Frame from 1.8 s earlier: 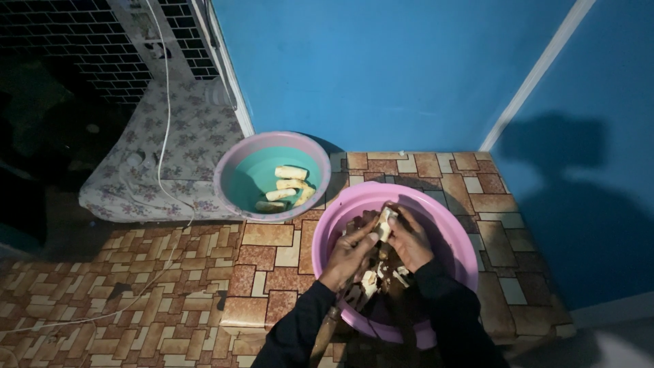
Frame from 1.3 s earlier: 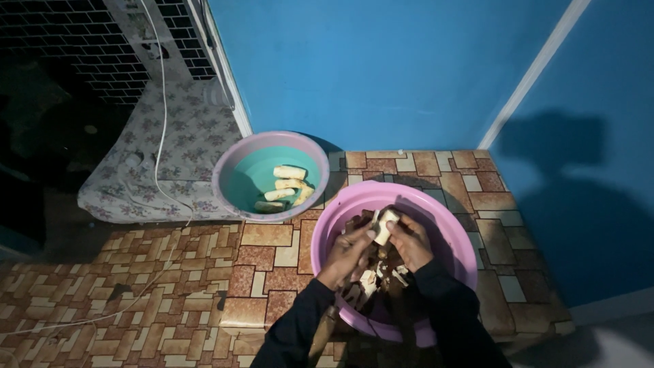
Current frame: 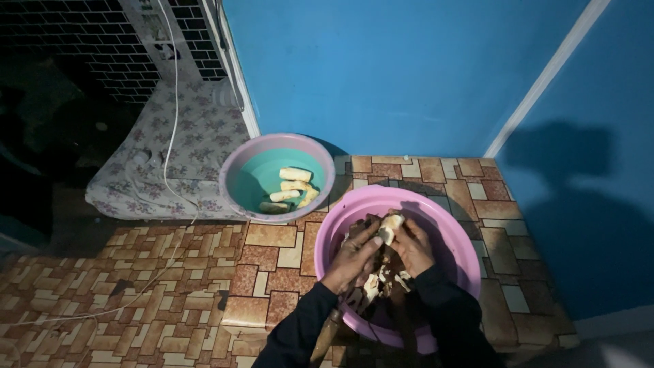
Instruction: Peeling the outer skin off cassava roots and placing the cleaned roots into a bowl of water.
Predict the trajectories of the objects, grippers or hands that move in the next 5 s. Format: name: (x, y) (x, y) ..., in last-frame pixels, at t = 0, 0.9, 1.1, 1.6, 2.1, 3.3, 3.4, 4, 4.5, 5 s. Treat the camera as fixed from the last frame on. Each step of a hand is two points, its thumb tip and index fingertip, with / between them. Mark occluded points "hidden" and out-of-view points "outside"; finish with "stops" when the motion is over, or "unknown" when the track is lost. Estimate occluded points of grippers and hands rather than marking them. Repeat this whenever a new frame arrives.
left hand: (378, 241)/(379, 225) (370, 229)/(364, 261) (375, 234)/(379, 242) (370, 232)/(374, 222) (381, 245)/(380, 222) (382, 243)/(381, 221) (382, 242)/(383, 224) (382, 242)/(384, 223) (373, 233)/(375, 223) (374, 232)/(370, 234)
right hand: (392, 224)/(393, 215) (409, 214)/(403, 208) (409, 216)/(404, 211) (397, 223)/(401, 211) (395, 224)/(396, 212) (392, 224)/(395, 214) (392, 227)/(392, 215) (392, 224)/(388, 210) (395, 220)/(392, 208) (393, 228)/(394, 211)

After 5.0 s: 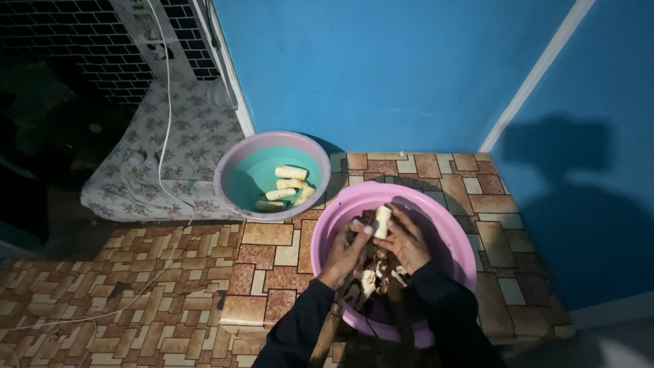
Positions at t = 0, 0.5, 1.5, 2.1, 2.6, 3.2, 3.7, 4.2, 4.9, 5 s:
left hand: (369, 228)/(365, 230) (379, 243)/(377, 221) (376, 235)/(372, 213) (369, 232)/(372, 214) (366, 231)/(374, 217) (369, 231)/(374, 217) (361, 227)/(369, 244) (370, 234)/(370, 217) (371, 235)/(374, 218) (369, 231)/(376, 217)

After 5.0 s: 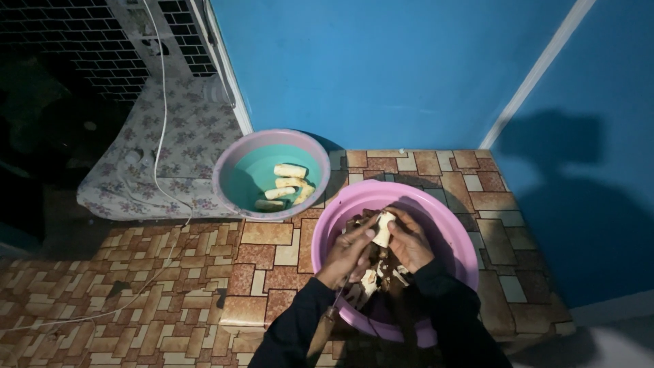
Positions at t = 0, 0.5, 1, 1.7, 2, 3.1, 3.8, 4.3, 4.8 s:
left hand: (370, 231)/(376, 217) (370, 230)/(376, 216) (365, 227)/(375, 220) (373, 234)/(376, 219) (368, 232)/(376, 220) (380, 242)/(372, 210) (377, 240)/(373, 214) (386, 242)/(380, 217) (373, 237)/(371, 217)
right hand: (388, 222)/(387, 208) (386, 221)/(383, 206) (385, 224)/(382, 208) (390, 221)/(391, 212) (392, 221)/(389, 212) (380, 221)/(377, 213) (390, 214)/(383, 223) (390, 224)/(385, 229) (387, 218)/(380, 218)

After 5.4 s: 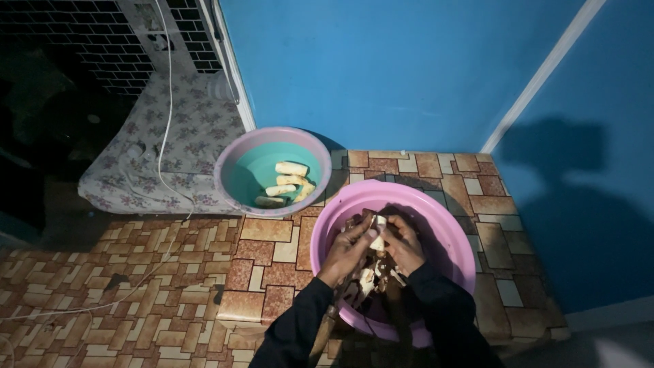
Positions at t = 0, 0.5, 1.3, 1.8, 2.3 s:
left hand: (373, 233)/(372, 217) (362, 223)/(370, 237) (359, 228)/(367, 237) (365, 233)/(367, 219) (379, 246)/(370, 216)
right hand: (379, 230)/(385, 221) (376, 222)/(371, 212) (385, 218)/(379, 212) (386, 222)/(379, 222) (387, 221)/(376, 219)

